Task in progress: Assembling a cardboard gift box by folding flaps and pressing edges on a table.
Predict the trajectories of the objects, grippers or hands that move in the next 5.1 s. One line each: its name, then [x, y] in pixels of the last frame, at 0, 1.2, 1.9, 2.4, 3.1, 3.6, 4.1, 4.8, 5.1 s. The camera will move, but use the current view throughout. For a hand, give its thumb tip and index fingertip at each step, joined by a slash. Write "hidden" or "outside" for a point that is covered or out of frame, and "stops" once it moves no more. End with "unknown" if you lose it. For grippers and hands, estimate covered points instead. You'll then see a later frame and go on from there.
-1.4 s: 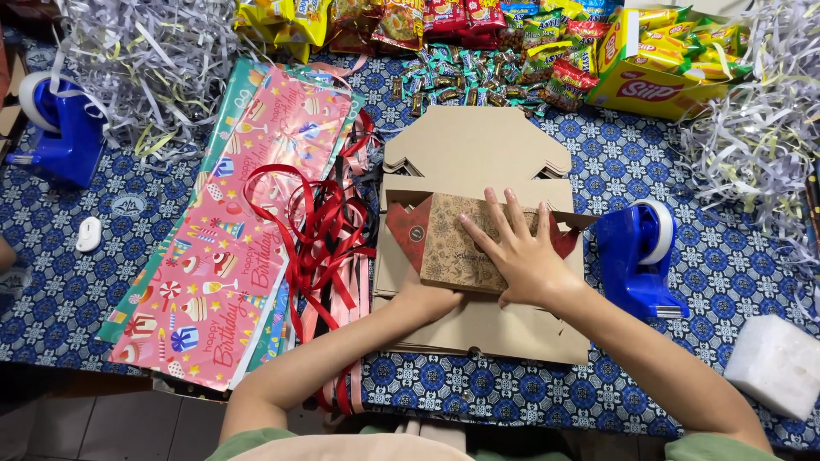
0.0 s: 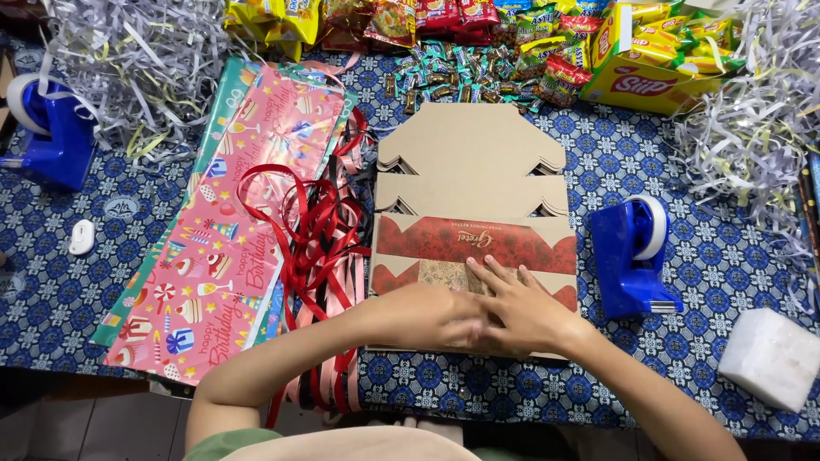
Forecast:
left hand: [480, 327]/[484, 319] [465, 267]/[471, 226] [465, 269]/[468, 226] [464, 268]/[468, 225] [464, 269]/[467, 225] [465, 269]/[467, 226] [464, 269]/[467, 228] [454, 258]/[463, 224] [452, 251]/[461, 226]
right hand: [473, 335]/[461, 297] [488, 254]/[481, 228] [492, 250]/[480, 227] [514, 240]/[503, 229] [517, 248]/[518, 235] [500, 250]/[511, 226] [506, 249]/[498, 224] [499, 252]/[476, 227] [500, 252]/[477, 227]

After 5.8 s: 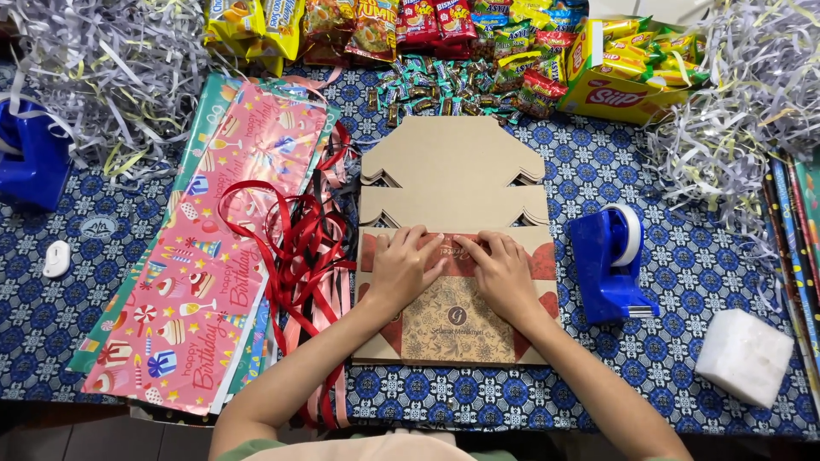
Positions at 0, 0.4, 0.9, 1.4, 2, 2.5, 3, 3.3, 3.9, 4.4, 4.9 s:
left hand: [443, 259]/[438, 240] [434, 262]/[430, 240] [424, 263]/[413, 238] [424, 265]/[413, 237] [422, 267]/[412, 238] [421, 266]/[411, 237] [421, 268]/[401, 239] [421, 268]/[401, 239] [419, 264]/[415, 226] stops
right hand: [484, 264]/[459, 240] [484, 264]/[460, 241] [471, 265]/[453, 241] [458, 270]/[442, 240] [451, 266]/[430, 237] [443, 262]/[427, 236] [435, 264]/[423, 238] [436, 262]/[417, 240] [434, 258]/[419, 242] [450, 254]/[431, 242] [459, 254]/[439, 242]

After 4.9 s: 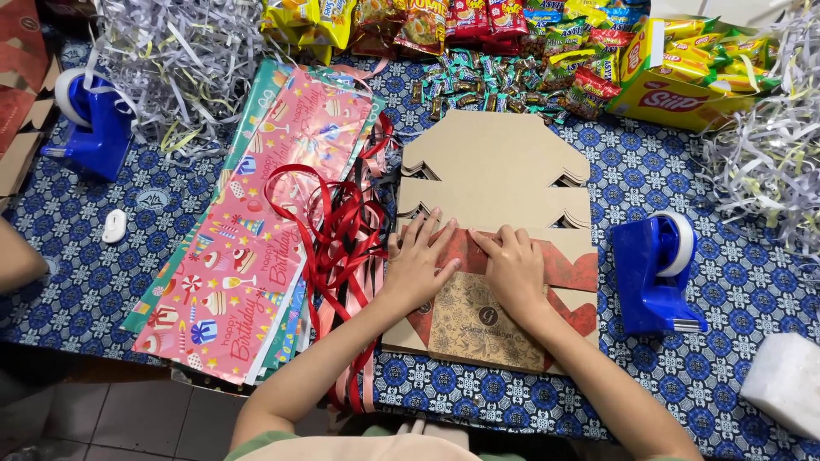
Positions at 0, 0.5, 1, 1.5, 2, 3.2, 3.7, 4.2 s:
left hand: [459, 260]/[454, 223] [460, 260]/[454, 222] [459, 260]/[454, 222] [459, 259]/[454, 222] [466, 262]/[475, 239] [534, 268]/[540, 244] [466, 256]/[466, 230] [459, 251]/[443, 221]
right hand: [495, 250]/[475, 237] [509, 256]/[494, 243] [542, 261]/[524, 246] [564, 270]/[550, 249] [556, 273]/[547, 248] [561, 271]/[551, 245] [561, 271]/[549, 245] [525, 296]/[521, 264]

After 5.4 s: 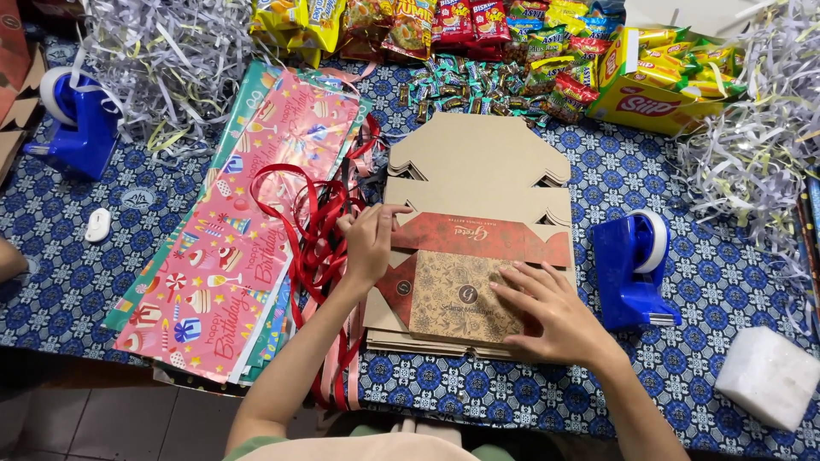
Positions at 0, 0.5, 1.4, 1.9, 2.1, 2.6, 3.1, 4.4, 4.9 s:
brown cardboard gift box with red print: [471, 266] [470, 263] [470, 254] [467, 250] [469, 251] [467, 243] [474, 210] [468, 224] [465, 212]
left hand: [385, 208]/[411, 213] [393, 210]/[413, 215] [420, 231]/[422, 211] [365, 195]/[388, 197] [371, 200]/[391, 203] [371, 283]/[355, 245] [434, 247]/[431, 210] [413, 230]/[404, 197] [416, 235]/[399, 190]
right hand: [500, 344]/[491, 288] [500, 332]/[480, 299] [480, 337]/[469, 289] [491, 316]/[479, 295] [498, 306]/[487, 289] [525, 242]/[521, 228] [532, 76]/[536, 88] [518, 230]/[539, 212] [505, 188]/[525, 181]

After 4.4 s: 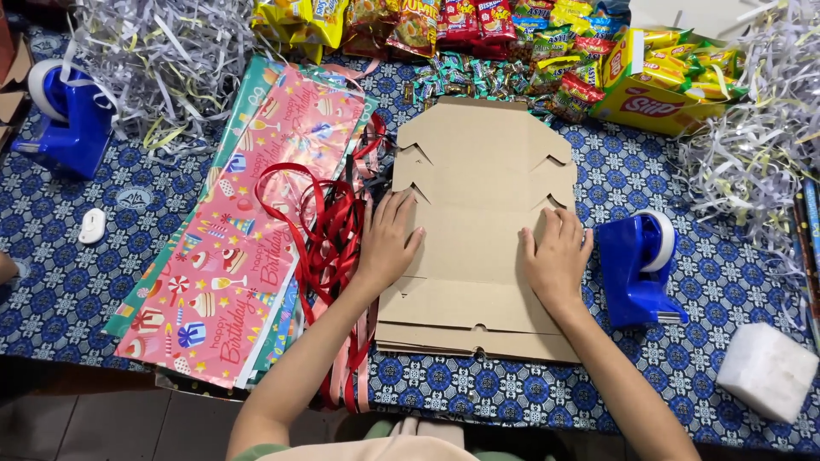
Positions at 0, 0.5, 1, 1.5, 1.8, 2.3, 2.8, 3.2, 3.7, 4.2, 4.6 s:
brown cardboard gift box with red print: [477, 224] [474, 212] [475, 197] [477, 181] [460, 192] [471, 204] [477, 213] [496, 229] [509, 226] [465, 183] [463, 177]
left hand: [422, 230]/[412, 197] [425, 235]/[408, 190] [399, 213]/[370, 179] [399, 204]/[396, 206] [413, 218]/[409, 219] [408, 227]/[425, 230] [443, 284]/[441, 289] [430, 264]/[426, 277] [420, 257]/[419, 269] [413, 246]/[397, 252] [484, 268]/[485, 234]
right hand: [526, 230]/[547, 212] [513, 188]/[532, 181] [534, 168]/[560, 158] [538, 136]/[582, 107] [504, 129]/[583, 60] [457, 302]/[459, 232] [519, 309]/[477, 264] [537, 307]/[510, 265] [546, 281]/[506, 263] [513, 250]/[495, 242] [515, 233]/[506, 226]

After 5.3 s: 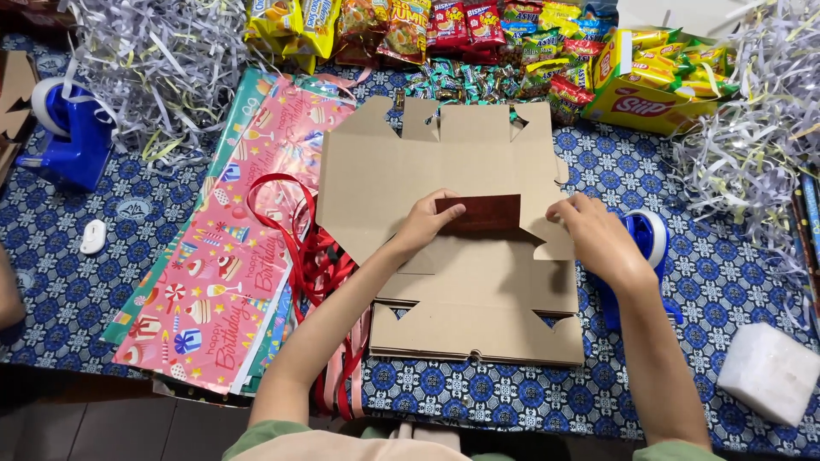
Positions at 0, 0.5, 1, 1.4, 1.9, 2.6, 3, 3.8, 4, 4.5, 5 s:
left hand: [467, 206]/[465, 204] [471, 211]/[467, 210] [474, 217]/[468, 218] [472, 215]/[466, 213] [474, 217]/[473, 222] [476, 217]/[475, 217] [473, 218]/[465, 206] [477, 232]/[472, 228] [477, 230]/[476, 224] [476, 231]/[467, 227] [476, 234]/[463, 226]
right hand: [580, 232]/[556, 217] [528, 237]/[529, 237] [516, 229]/[523, 228] [506, 219]/[514, 215] [504, 225]/[507, 222] [501, 221]/[507, 219] [501, 222]/[504, 216] [500, 217]/[507, 212] stops

